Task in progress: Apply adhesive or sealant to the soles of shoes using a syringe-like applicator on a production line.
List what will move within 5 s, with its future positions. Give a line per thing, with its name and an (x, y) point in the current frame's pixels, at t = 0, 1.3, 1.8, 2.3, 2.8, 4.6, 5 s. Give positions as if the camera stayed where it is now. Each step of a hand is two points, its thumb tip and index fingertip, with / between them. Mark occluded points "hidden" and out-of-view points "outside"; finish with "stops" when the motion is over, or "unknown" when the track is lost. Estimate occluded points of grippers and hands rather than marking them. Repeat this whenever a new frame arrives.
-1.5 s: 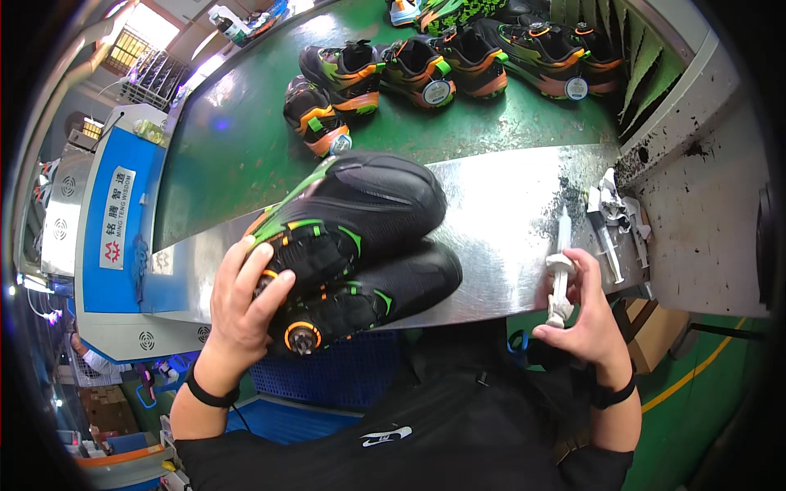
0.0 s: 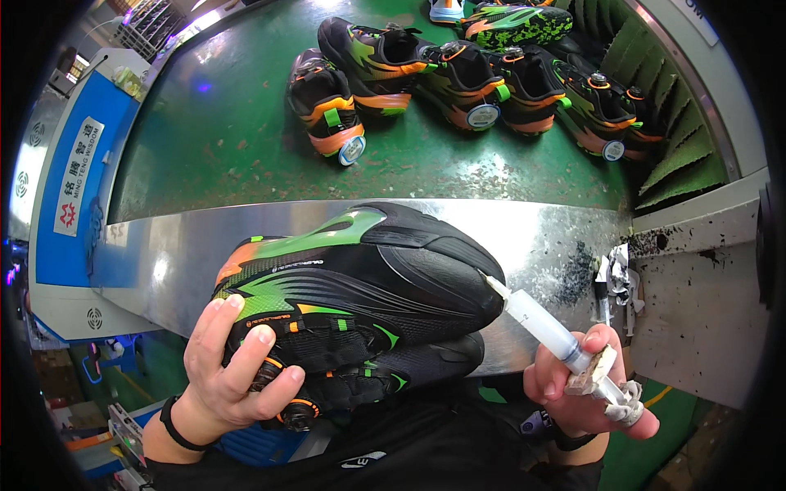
white glue syringe: (562, 346) (522, 393) (571, 375) (572, 374) (533, 279) (546, 266) hidden
pair of black, green and orange sneakers: (350, 307) (352, 307) (345, 260) outside outside hidden hidden
left hand: (282, 366)/(301, 369) (274, 363)/(285, 360) (254, 293)/(265, 275) outside (331, 162)/(329, 103) (534, 202)/(564, 190) (541, 379)/(549, 360)
right hand: (656, 436)/(585, 333) outside/(536, 414) (541, 489)/(580, 378) (524, 454)/(577, 367) (514, 319)/(548, 250) outside outside

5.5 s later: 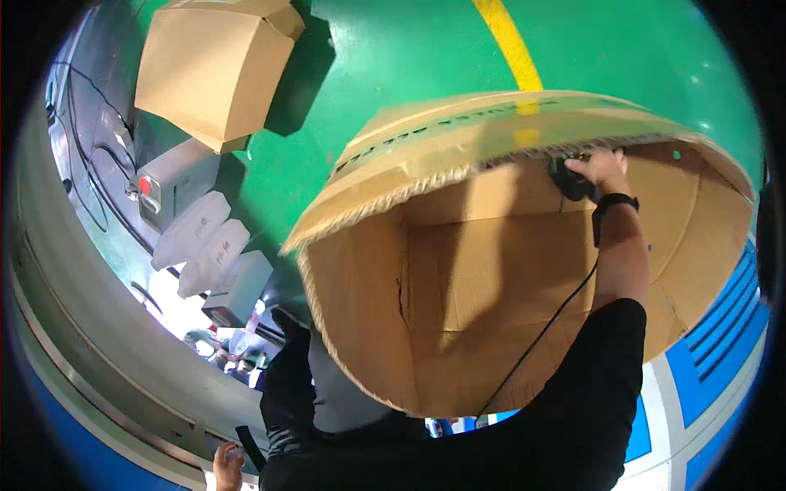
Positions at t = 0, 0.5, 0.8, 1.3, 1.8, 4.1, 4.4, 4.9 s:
pair of black, green and orange sneakers: (572, 176) (571, 186) (570, 193) (568, 210) outside outside (278, 470) (284, 478)
left hand: (238, 455)/(229, 441) (225, 437)/(222, 426) (230, 427)/(228, 418) (239, 428)/(237, 413) outside (344, 473)/(318, 480) (348, 462)/(325, 464) (334, 472)/(316, 472)
right hand: (574, 168)/(592, 135) (538, 149)/(548, 132) (528, 162)/(539, 145) (555, 239)/(568, 221) (605, 420)/(661, 394) outside outside outside

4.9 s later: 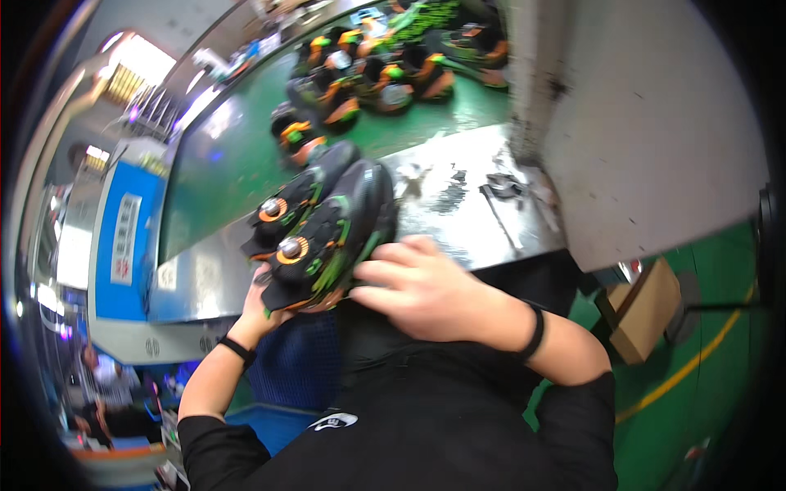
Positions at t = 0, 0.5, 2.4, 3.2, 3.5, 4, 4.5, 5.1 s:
white glue syringe: (411, 182) (411, 182) (427, 235) (442, 261) (466, 218) (495, 227) (404, 237) (357, 235)
pair of black, green and orange sneakers: (319, 231) (313, 230) (281, 269) (281, 265) (290, 254) (284, 257) stops
left hand: (302, 306)/(305, 276) (237, 284)/(224, 238) (242, 302)/(240, 279) (246, 279)/(232, 229) (239, 269)/(233, 232) (238, 277)/(230, 247) (240, 281)/(234, 257) (240, 283)/(234, 261)
right hand: (391, 306)/(366, 295) (438, 197)/(426, 185) (421, 308)/(429, 226) (444, 330)/(431, 260) (547, 230)/(481, 203) (578, 246)/(508, 212) (476, 308)/(435, 217) (452, 289)/(371, 222)

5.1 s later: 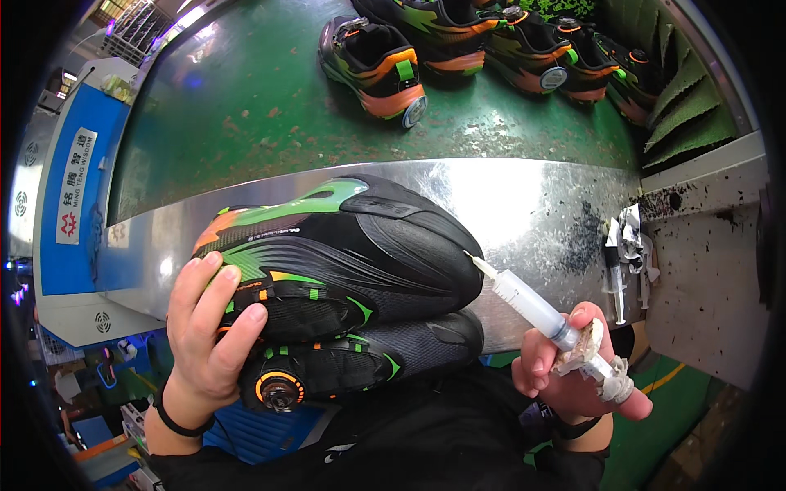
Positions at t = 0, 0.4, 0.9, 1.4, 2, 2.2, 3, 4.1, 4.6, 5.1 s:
white glue syringe: (555, 329) (556, 334) (551, 354) (544, 294) (601, 263) (533, 258) (581, 360) (563, 353) (620, 314) (571, 315)
pair of black, green and orange sneakers: (338, 292) (339, 290) (338, 289) (331, 295) (325, 301) (325, 300) hidden (315, 301) (308, 274) (312, 258)
right hand: (651, 419)/(573, 311) (644, 430)/(577, 320) (615, 460)/(571, 345) (479, 457)/(551, 323) (546, 468)/(625, 249) (585, 372)/(525, 184) (601, 482)/(592, 331) (641, 462)/(584, 341) (637, 448)/(636, 281) (535, 404)/(574, 292)

